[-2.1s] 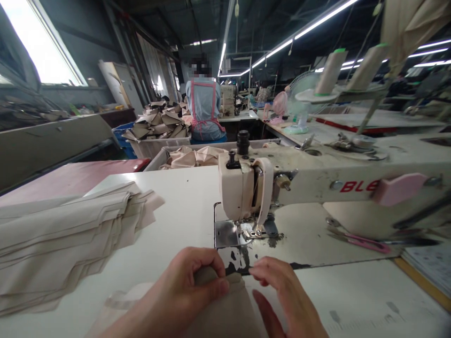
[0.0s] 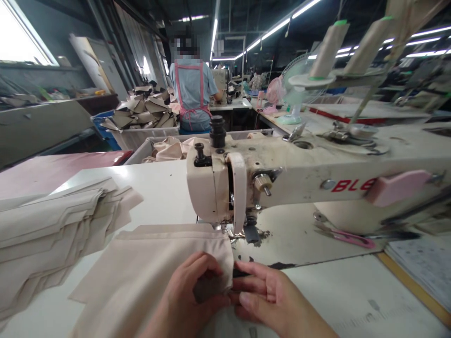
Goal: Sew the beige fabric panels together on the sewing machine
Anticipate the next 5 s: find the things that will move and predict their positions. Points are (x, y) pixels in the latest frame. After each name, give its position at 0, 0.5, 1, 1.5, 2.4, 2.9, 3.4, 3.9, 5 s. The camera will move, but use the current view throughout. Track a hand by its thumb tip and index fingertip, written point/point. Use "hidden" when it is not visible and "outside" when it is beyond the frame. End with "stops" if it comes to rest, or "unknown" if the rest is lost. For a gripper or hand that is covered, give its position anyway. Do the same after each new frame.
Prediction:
beige fabric panel piece: (151, 277) (151, 276) (151, 276) (153, 276) (153, 250) (156, 231) (176, 292) (187, 289) (188, 285)
left hand: (233, 294)/(221, 283) (231, 304)/(220, 284) (233, 303)/(228, 290) (227, 303)/(233, 295) (213, 225)/(216, 237) (212, 208)/(210, 200) (215, 283)/(231, 259) (222, 250)/(236, 248) (230, 248)/(228, 256)
right hand: (242, 293)/(233, 267) (234, 283)/(227, 276) (232, 281)/(223, 278) (241, 290)/(233, 260) (233, 272)/(219, 262) (237, 271)/(220, 253) (242, 308)/(225, 283) (229, 259)/(222, 249) (228, 257)/(223, 258)

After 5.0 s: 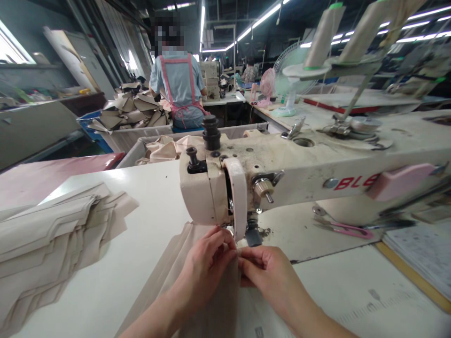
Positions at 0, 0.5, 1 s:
left hand: (231, 250)/(230, 258) (230, 250)/(230, 252) (222, 247)/(222, 254)
right hand: (229, 261)/(224, 261) (231, 266)/(226, 262) (229, 272)/(229, 251)

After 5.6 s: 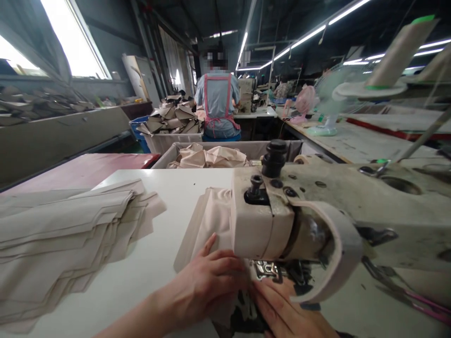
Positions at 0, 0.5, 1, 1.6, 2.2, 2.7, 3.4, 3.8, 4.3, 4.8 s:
beige fabric panel piece: (210, 239) (209, 220) (181, 309) (180, 295) (173, 294) (172, 289) (177, 285) (170, 290) (171, 287) (174, 270)
left hand: (236, 292)/(254, 292) (229, 255)/(230, 256) outside/(263, 327) (257, 288)/(256, 292) (244, 270)/(245, 281) (247, 267)/(248, 281) (256, 313)/(258, 304) (245, 308)/(256, 316) (242, 299)/(260, 294) (257, 290)/(256, 296)
right hand: (272, 316)/(251, 295) outside/(267, 297) outside/(249, 321) (257, 313)/(250, 307) (270, 321)/(248, 283) (272, 313)/(251, 280) (276, 324)/(260, 313) outside/(255, 326) outside/(258, 317) (279, 328)/(251, 302)

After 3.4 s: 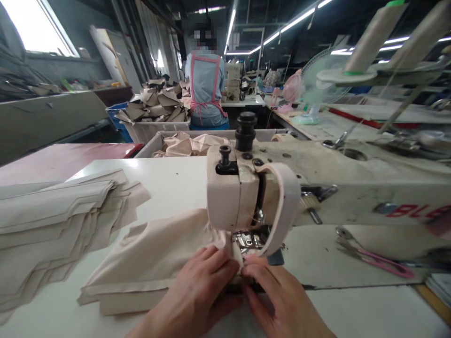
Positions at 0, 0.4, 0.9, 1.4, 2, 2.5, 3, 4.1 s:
beige fabric panel piece: (162, 263) (155, 268) (155, 265) (158, 250) (158, 247) (157, 248) stops
left hand: (236, 279)/(238, 273) (227, 277)/(236, 282) (224, 270)/(240, 264) (237, 261)/(237, 267) (227, 255)/(234, 264) (230, 254)/(236, 264) (228, 249)/(234, 256) (224, 240)/(229, 249)
right hand: (253, 286)/(240, 279) (260, 318)/(234, 290) (258, 304)/(237, 282) (256, 290)/(232, 272) (258, 291)/(238, 270) (260, 288)/(239, 270) (259, 279)/(240, 268) (260, 275)/(238, 256)

